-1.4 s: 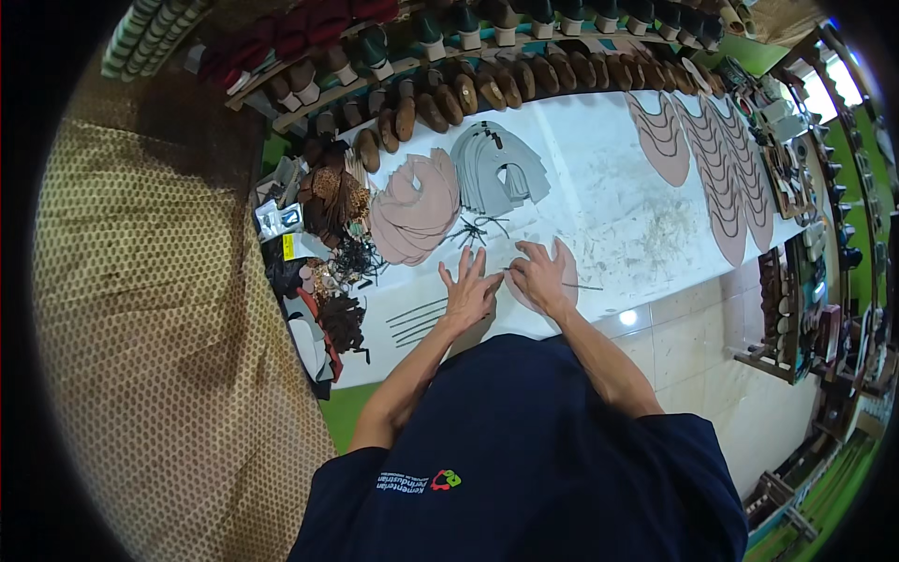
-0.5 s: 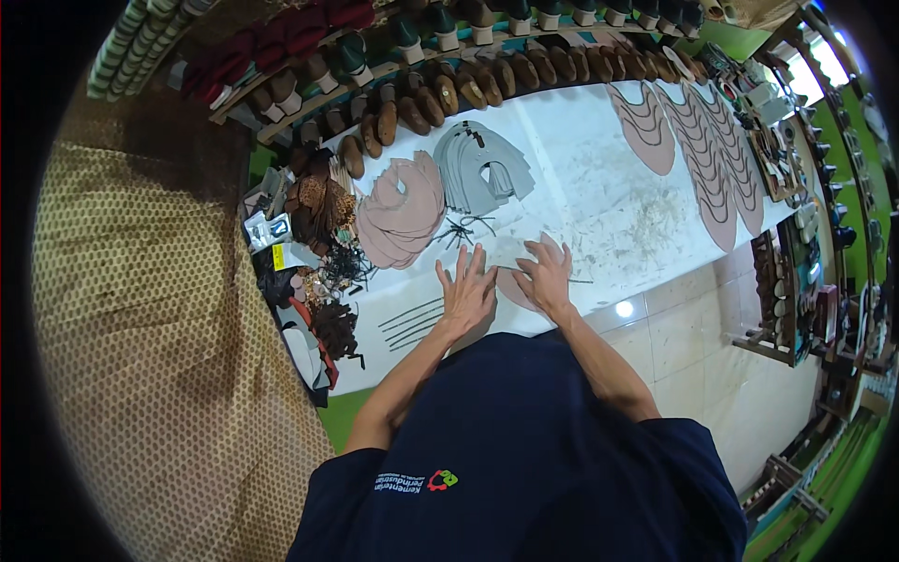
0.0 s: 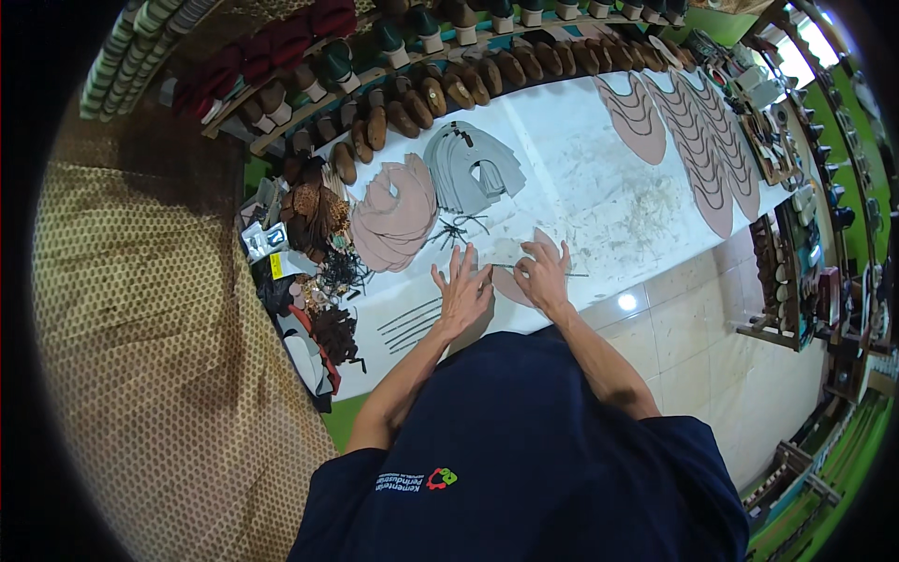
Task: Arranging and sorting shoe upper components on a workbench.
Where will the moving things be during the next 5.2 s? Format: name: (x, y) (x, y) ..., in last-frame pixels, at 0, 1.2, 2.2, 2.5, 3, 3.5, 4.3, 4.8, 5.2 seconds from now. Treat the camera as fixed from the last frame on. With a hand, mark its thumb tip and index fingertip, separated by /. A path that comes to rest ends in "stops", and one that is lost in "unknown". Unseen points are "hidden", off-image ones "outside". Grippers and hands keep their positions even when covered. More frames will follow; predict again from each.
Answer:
right hand: (518, 269)/(521, 269) (515, 277)/(518, 277) (514, 277)/(517, 276) (525, 281)/(527, 272) (530, 285)/(532, 281) (527, 288)/(530, 285) (528, 284)/(531, 282) stops

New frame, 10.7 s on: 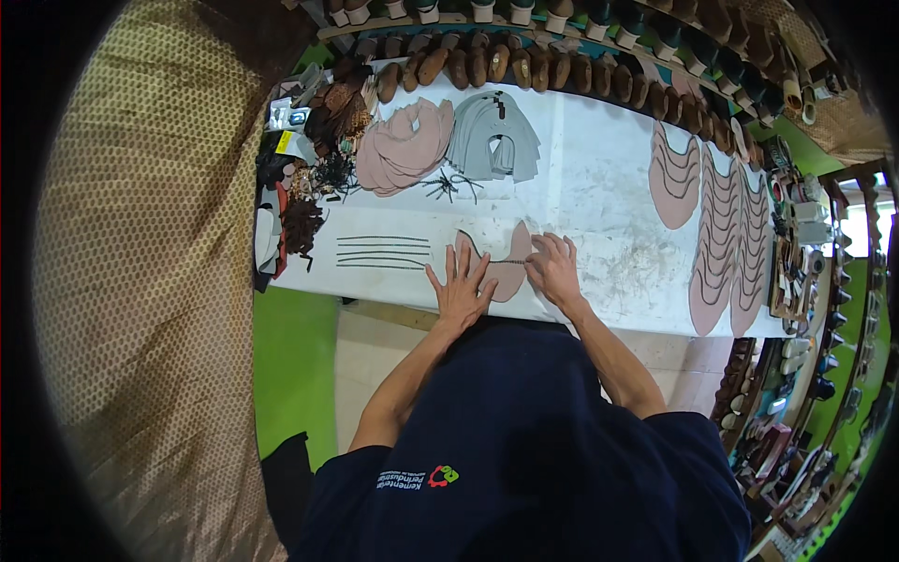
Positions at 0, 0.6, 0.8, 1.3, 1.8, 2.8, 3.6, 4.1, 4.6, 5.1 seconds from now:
right hand: (526, 268)/(529, 263) (525, 268)/(524, 260) (525, 265)/(525, 260) (525, 263)/(526, 259) (523, 259)/(525, 255) (522, 257)/(523, 250) (531, 259)/(534, 256) (527, 251)/(529, 248) (526, 249)/(527, 245) (525, 245)/(524, 241)

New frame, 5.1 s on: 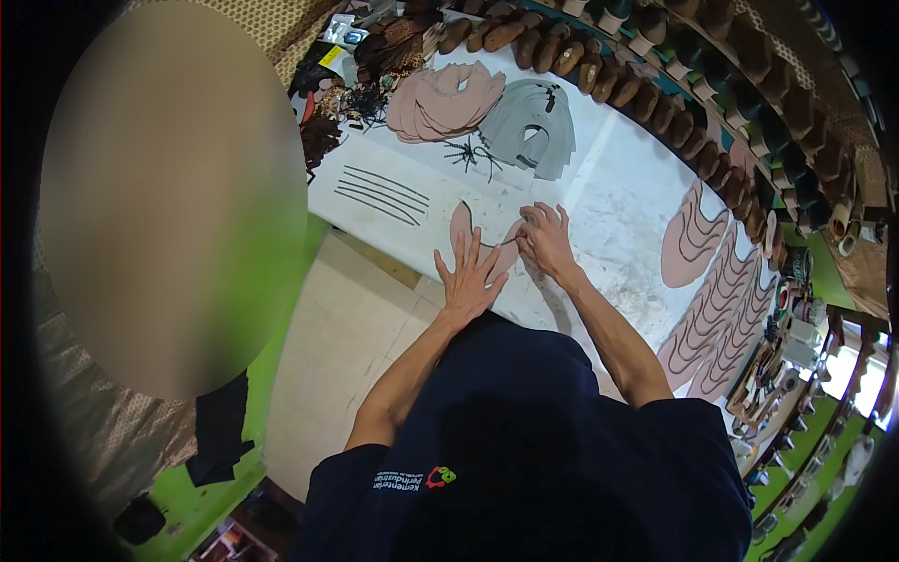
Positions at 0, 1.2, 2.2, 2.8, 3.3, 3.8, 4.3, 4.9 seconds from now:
right hand: (522, 241)/(522, 237) (517, 234)/(515, 230) (526, 238)/(530, 233) (522, 223)/(527, 220) stops

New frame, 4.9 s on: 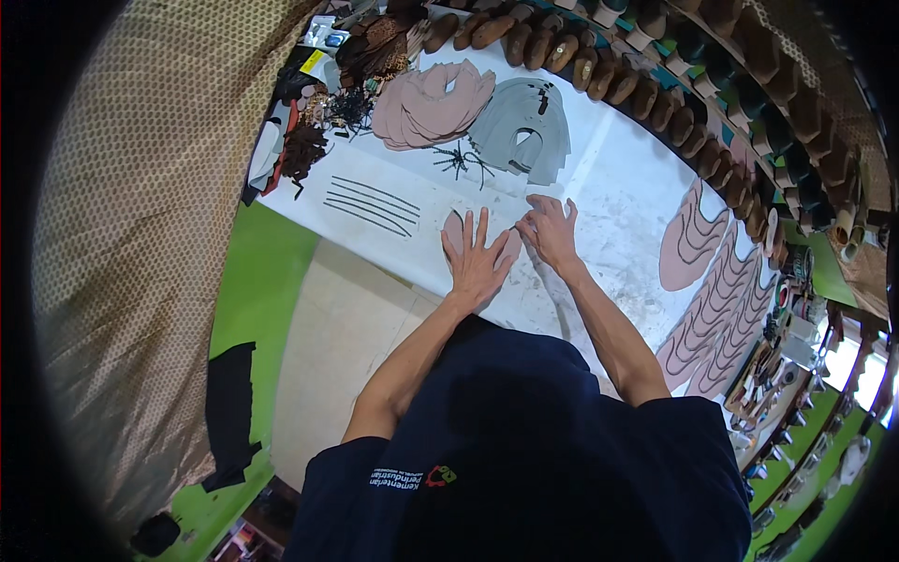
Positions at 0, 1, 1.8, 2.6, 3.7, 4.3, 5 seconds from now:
pink U-shaped shoe upper piece: (506, 254) (489, 268) (507, 251) (509, 247) (482, 270) (472, 273) (464, 266)
thin black trim strip: (494, 243) (487, 254) (497, 244) (499, 241) (482, 253) (475, 251) (469, 235)
left hand: (511, 259)/(508, 232) (484, 278)/(477, 250) (507, 261)/(515, 227) (509, 261)/(515, 226) (474, 275)/(466, 246) (463, 259)/(454, 229) (453, 239)/(461, 212)
right hand: (519, 225)/(526, 223) (522, 245)/(518, 231) (525, 236)/(522, 228) (530, 234)/(528, 232) (506, 263)/(498, 247) (486, 271)/(478, 252) (468, 235)/(474, 238)

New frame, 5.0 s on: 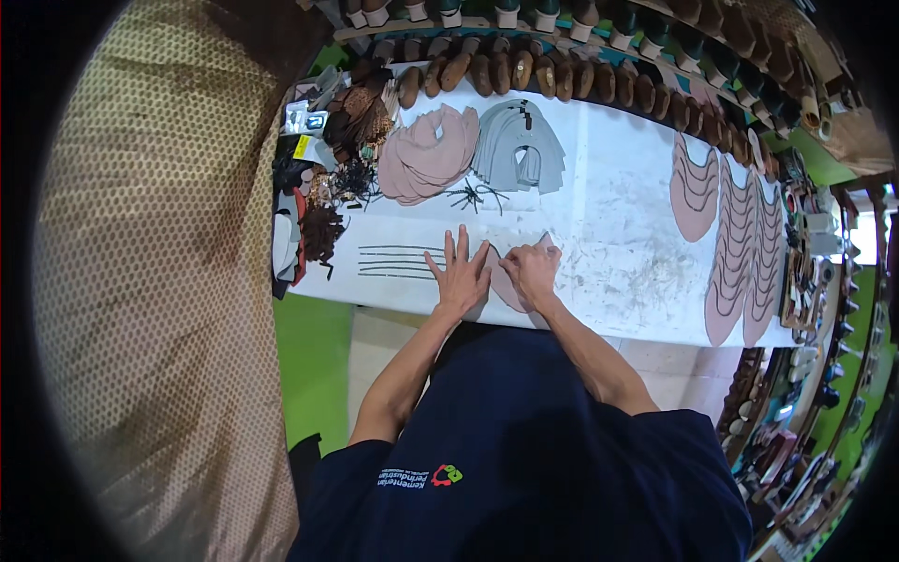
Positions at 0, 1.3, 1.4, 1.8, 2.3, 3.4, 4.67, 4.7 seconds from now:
pink U-shaped shoe upper piece: (508, 291) (510, 283) (510, 284) (516, 287) (517, 287) (616, 292) (669, 241) (670, 241)
thin black trim strip: (503, 261) (503, 255) (503, 255) (516, 271) (516, 271) (620, 276) (672, 226) (673, 225)
right hand: (502, 261)/(508, 262) (500, 252)/(512, 253) (500, 251)/(513, 252) (536, 257)/(548, 253) (547, 265)/(555, 262) (651, 281)/(653, 280) (698, 232)/(699, 231) (698, 232)/(700, 230)

